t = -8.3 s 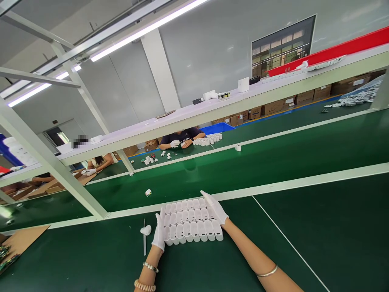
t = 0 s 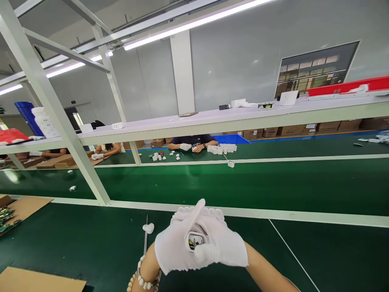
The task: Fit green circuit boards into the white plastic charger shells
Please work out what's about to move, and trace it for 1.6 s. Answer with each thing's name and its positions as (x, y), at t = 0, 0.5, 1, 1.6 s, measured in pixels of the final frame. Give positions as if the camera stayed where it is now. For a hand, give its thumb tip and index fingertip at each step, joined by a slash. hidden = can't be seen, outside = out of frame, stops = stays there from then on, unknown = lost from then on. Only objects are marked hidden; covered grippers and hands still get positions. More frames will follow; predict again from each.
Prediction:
green circuit board with white cap: (195, 243) (195, 238) (194, 235) hidden

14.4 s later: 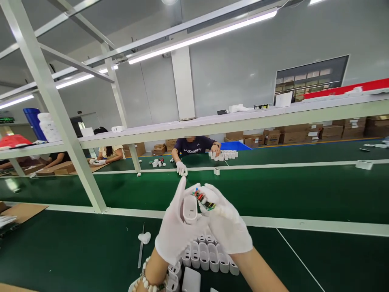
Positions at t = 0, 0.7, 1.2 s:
white plastic charger shell: (190, 209) (185, 223) (180, 223)
left hand: (199, 214)/(187, 179) (192, 222)/(186, 184) (188, 213)/(178, 185)

